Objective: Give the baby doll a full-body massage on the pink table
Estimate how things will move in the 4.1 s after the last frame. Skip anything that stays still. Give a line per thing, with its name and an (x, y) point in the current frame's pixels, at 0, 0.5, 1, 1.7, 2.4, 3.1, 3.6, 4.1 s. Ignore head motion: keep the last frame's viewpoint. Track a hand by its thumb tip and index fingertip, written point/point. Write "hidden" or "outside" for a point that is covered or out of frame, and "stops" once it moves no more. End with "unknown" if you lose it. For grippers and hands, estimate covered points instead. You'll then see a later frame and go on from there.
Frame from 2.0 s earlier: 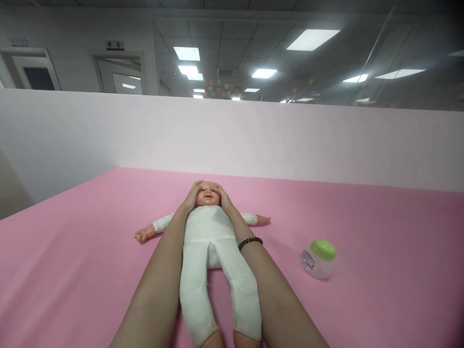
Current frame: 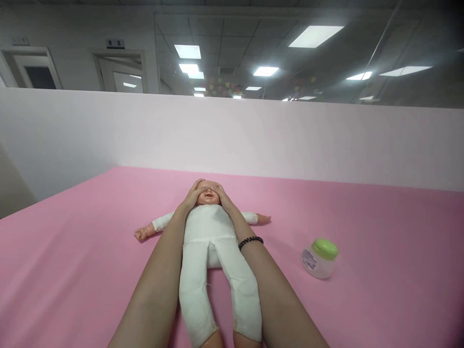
left hand: (207, 187)/(205, 181) (204, 185)/(205, 181) (206, 187)/(205, 181) (205, 187)/(204, 180) (208, 201)/(202, 180) stops
right hand: (211, 186)/(211, 183) (212, 186)/(212, 183) (211, 186)/(212, 183) (213, 186)/(212, 181) (213, 201)/(214, 180) stops

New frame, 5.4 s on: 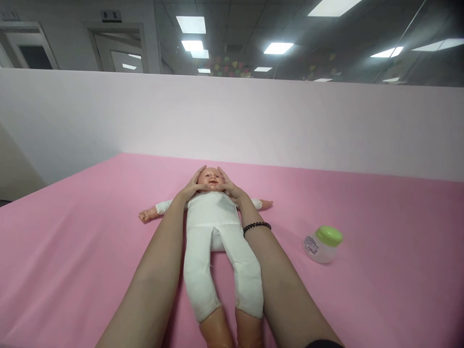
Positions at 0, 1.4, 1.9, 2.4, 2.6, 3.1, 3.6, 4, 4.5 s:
small bottle with green cap: (323, 245) (323, 245) (323, 245) (323, 245) (323, 245) (323, 245) (323, 245) (323, 245) (295, 236)
left hand: (211, 187)/(206, 166) (211, 188)/(206, 166) (205, 176)/(205, 166) (200, 173)/(202, 168) (200, 177)/(200, 171) (194, 194)/(193, 196) (177, 203)/(178, 199) (169, 199)/(167, 203) (190, 213)/(199, 197)
right hand: (215, 187)/(219, 167) (215, 186)/(219, 167) (218, 177)/(219, 167) (212, 175)/(217, 167) (209, 182)/(219, 169) (231, 198)/(231, 206) (250, 206)/(256, 209) (267, 207)/(271, 193) (282, 228)/(287, 219)

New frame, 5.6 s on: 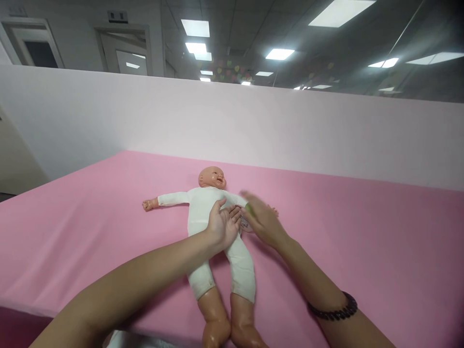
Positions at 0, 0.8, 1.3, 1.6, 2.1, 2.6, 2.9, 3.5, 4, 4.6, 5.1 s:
small bottle with green cap: (248, 218) (296, 222) stops
left hand: (226, 200)/(238, 201) (225, 200)/(242, 197) (240, 220)/(246, 194) (235, 203)/(234, 178) (215, 198)/(214, 187) (189, 197)/(189, 188) (181, 195)/(173, 194) (187, 189)/(190, 192) (206, 201)/(210, 190) (204, 201)/(205, 190) (210, 206)/(206, 190)
right hand: (246, 208)/(241, 191) (234, 217)/(233, 192) (240, 227)/(248, 194) (237, 203)/(230, 191) (215, 198)/(211, 188) (234, 200)/(236, 198) (251, 200)/(255, 202) (233, 198)/(228, 194) (208, 202)/(204, 192) (210, 201)/(213, 190) (208, 205)/(213, 190)

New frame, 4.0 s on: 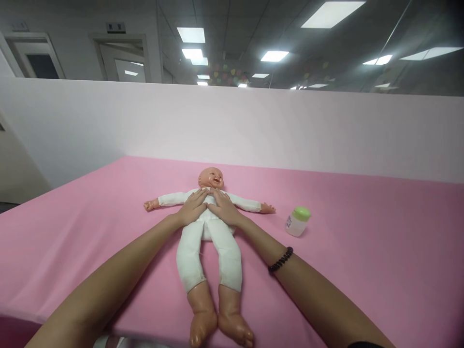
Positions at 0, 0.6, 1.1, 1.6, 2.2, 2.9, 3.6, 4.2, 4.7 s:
left hand: (207, 203)/(210, 192) (205, 203)/(206, 192) (211, 207)/(206, 192) (203, 202)/(206, 194) (207, 208)/(210, 194) (208, 208)/(213, 206) (203, 204)/(200, 192) (204, 208)/(212, 203) (201, 204)/(203, 192)
right hand: (208, 204)/(205, 194) (210, 202)/(214, 191) (208, 207)/(213, 192) (219, 205)/(213, 192) (210, 209)/(204, 195) (217, 205)/(210, 206) (215, 204)/(217, 192) (216, 207)/(208, 204) (217, 205)/(215, 195)

